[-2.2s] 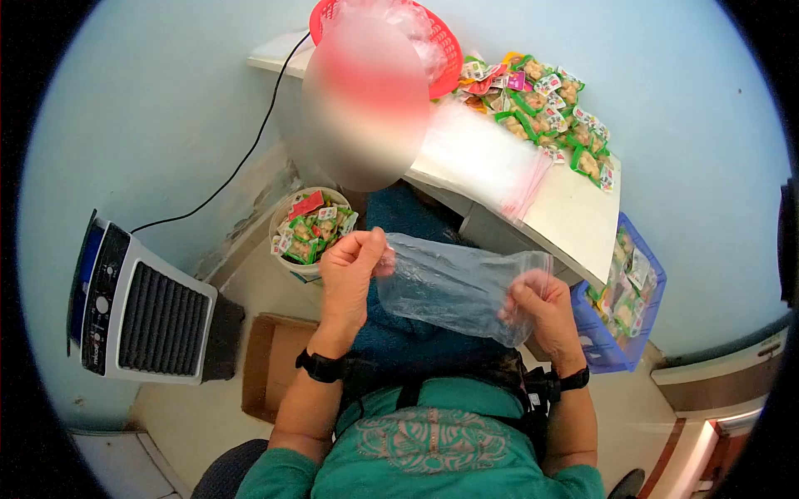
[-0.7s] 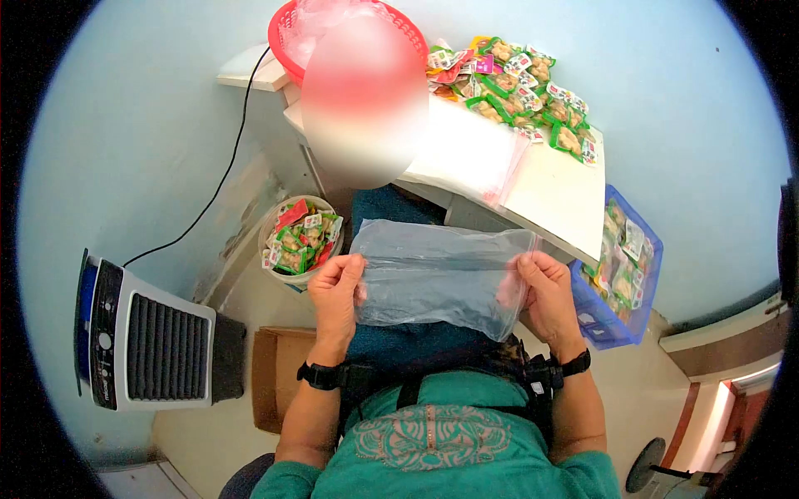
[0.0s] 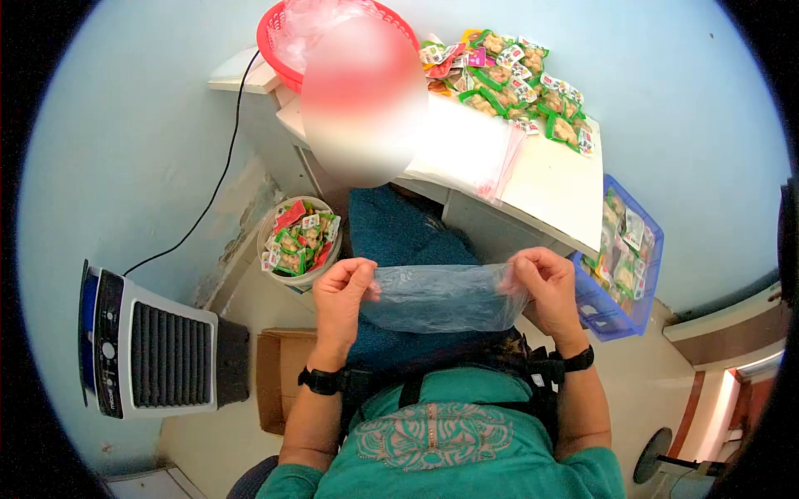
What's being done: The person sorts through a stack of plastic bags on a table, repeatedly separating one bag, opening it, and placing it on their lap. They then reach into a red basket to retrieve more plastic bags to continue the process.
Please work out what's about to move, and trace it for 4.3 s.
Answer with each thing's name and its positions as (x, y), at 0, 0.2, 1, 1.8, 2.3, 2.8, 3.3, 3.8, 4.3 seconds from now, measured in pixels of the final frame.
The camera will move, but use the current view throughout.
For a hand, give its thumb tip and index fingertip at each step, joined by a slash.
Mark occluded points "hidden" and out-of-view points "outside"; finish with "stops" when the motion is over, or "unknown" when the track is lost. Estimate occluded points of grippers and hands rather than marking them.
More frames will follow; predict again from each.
single clear zip bag: (443, 298) (436, 300) (441, 267) (425, 262) (451, 116) (447, 134) (450, 131) (450, 132) (454, 137)
left hand: (365, 265)/(372, 267) (355, 260)/(363, 266) (376, 269)/(385, 276) (340, 249)/(346, 250) (384, 97)/(380, 104) (386, 114)/(380, 108) (396, 115)/(389, 102) (425, 112)/(421, 110) (440, 129)/(431, 111)
right hand: (517, 261)/(509, 264) (519, 256)/(511, 265) (514, 284)/(490, 284) (499, 289)/(498, 274) (514, 140)/(515, 146) (494, 148)/(503, 136) (500, 144)/(521, 120) (501, 150)/(506, 131) (498, 157)/(502, 144)

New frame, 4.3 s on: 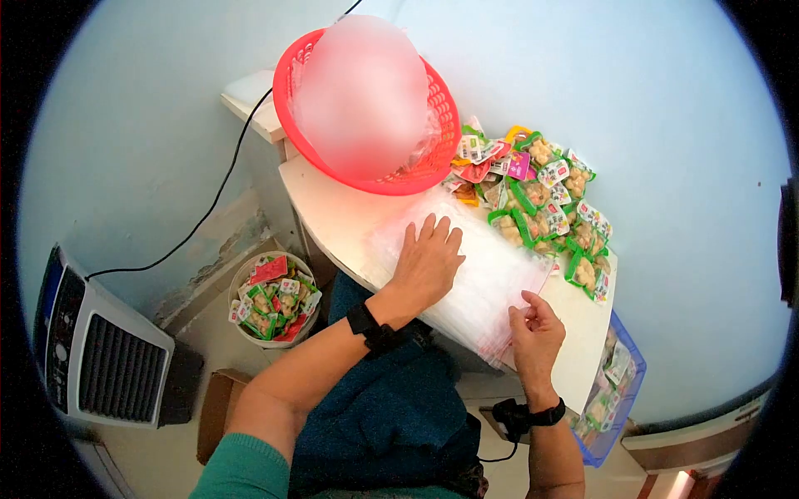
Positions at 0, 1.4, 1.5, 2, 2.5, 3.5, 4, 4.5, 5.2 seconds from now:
left hand: (459, 259)/(455, 233) (458, 241)/(457, 218) (470, 246)/(472, 222) (463, 255)/(463, 230) (465, 256)/(464, 230) (378, 289)/(382, 291) (385, 285)/(394, 288) (425, 274)/(415, 270) (408, 270)/(407, 263)
right hand: (513, 311)/(522, 295) (455, 282)/(475, 252) (455, 282)/(475, 253) (454, 283)/(476, 253) (458, 298)/(487, 264) (461, 298)/(489, 267) (461, 300)/(489, 268) (462, 300)/(490, 269) (462, 312)/(487, 277)

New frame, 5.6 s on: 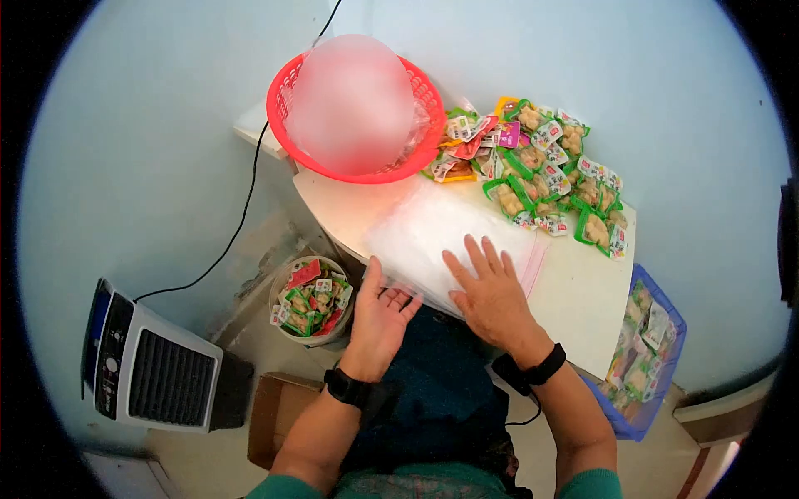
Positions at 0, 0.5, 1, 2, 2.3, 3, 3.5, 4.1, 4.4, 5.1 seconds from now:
stack of clear zip bags: (452, 249) (446, 260) (445, 259) (437, 273) (433, 271) (434, 275) (434, 281) (437, 276) (452, 282) (461, 313)
left hand: (378, 260)/(396, 264) (426, 269)/(426, 268) (421, 271)/(429, 280) (403, 283)/(415, 278) (391, 260)/(419, 256) (416, 283)/(419, 274) (405, 288)/(418, 280) (401, 287)/(422, 278) (418, 297)/(419, 278) (390, 286)/(387, 293)
right hand: (455, 293)/(450, 253) (479, 250)/(478, 224) (463, 211)/(487, 209) (463, 218)/(495, 225) (452, 221)/(484, 226) (451, 242)/(481, 233) (459, 253)/(480, 244) (468, 247)/(476, 249) (484, 243)/(495, 247) (518, 259)/(513, 260)

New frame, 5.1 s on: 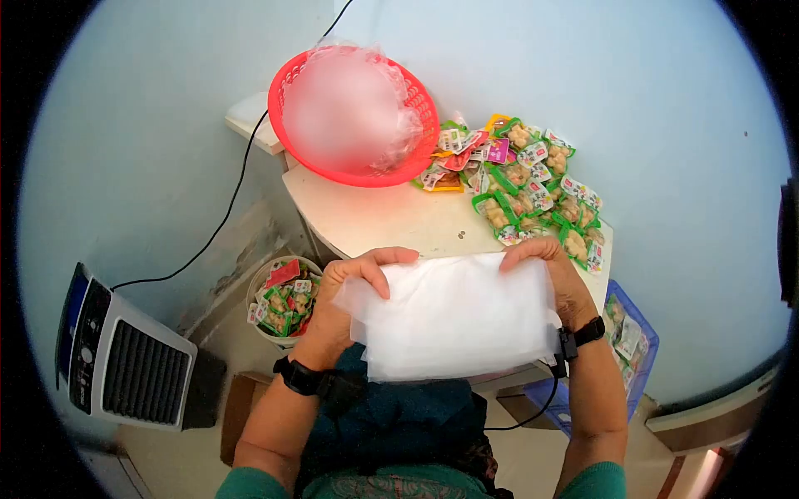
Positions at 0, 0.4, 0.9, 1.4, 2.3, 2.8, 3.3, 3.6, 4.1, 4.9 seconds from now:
stack of clear zip bags: (456, 314) (477, 290) (465, 274) (468, 264) (491, 264) (478, 269) (469, 266) (470, 260) (471, 261) (480, 262)
left hand: (390, 287)/(388, 293) (410, 270)/(419, 275) (417, 250)/(418, 258) (429, 205)/(440, 195) (488, 261)/(494, 214) (460, 257)/(456, 235) (453, 249)/(448, 236) (460, 249)/(458, 228) (463, 248)/(450, 229) (449, 261)/(455, 234)
right hand: (508, 267)/(504, 268) (526, 236)/(510, 230) (503, 260)/(495, 241) (506, 252)/(511, 223) (510, 258)/(516, 219) (509, 260)/(518, 214) (530, 242)/(539, 205) (497, 274)/(489, 247) (490, 290)/(488, 287) (486, 303)/(481, 290)

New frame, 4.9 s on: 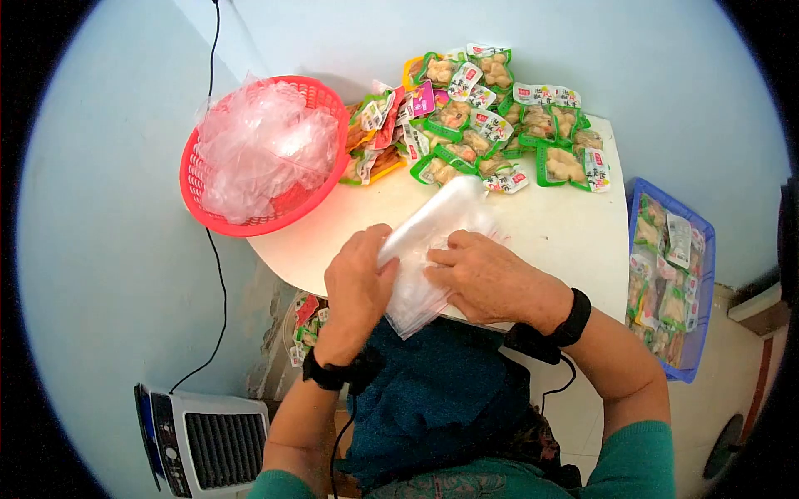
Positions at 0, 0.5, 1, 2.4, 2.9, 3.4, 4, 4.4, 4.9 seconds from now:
stack of clear zip bags: (431, 249) (445, 250) (446, 257) (422, 288) (395, 347) (411, 407) (440, 418) (442, 427) (462, 420)
left hand: (394, 265)/(384, 233) (417, 284)/(425, 262) (426, 292)/(433, 271) (393, 325)/(396, 302) (340, 355)/(347, 333) (350, 406)/(364, 384) (372, 435)/(379, 424) (412, 457)/(428, 455) (401, 467)/(376, 444)
right hand: (457, 294)/(446, 281) (467, 304)/(439, 283) (452, 267)/(441, 227) (462, 302)/(444, 253) (445, 342)/(428, 289) (447, 407)/(444, 352) (506, 391)/(465, 385) (479, 433)/(473, 395) (492, 426)/(495, 396)

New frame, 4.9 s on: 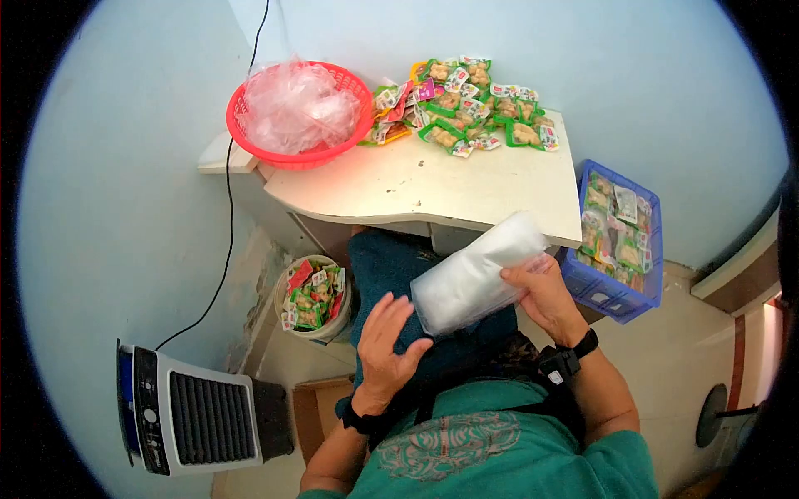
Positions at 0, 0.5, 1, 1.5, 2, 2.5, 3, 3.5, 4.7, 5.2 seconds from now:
stack of clear zip bags: (478, 277) (476, 304) (464, 329) (456, 338) (433, 330) (406, 301) (281, 262) (185, 166) (216, 140) hidden
left hand: (430, 339)/(410, 307) (450, 354)/(450, 333) (434, 364)/(432, 354) (417, 385)/(428, 351) (416, 366)/(424, 341) (385, 341)/(394, 321) (275, 305)/(276, 292) (188, 180)/(184, 181) (235, 139)/(229, 144) (218, 122)/(209, 126)
right hand: (503, 274)/(500, 252) (496, 294)/(488, 268) (511, 299)/(483, 282) (489, 305)/(483, 299) (449, 293)/(440, 286) (432, 253)/(427, 248) (416, 211)/(413, 202) (446, 193)/(445, 189) (436, 189)/(438, 188) (443, 195)/(443, 196)

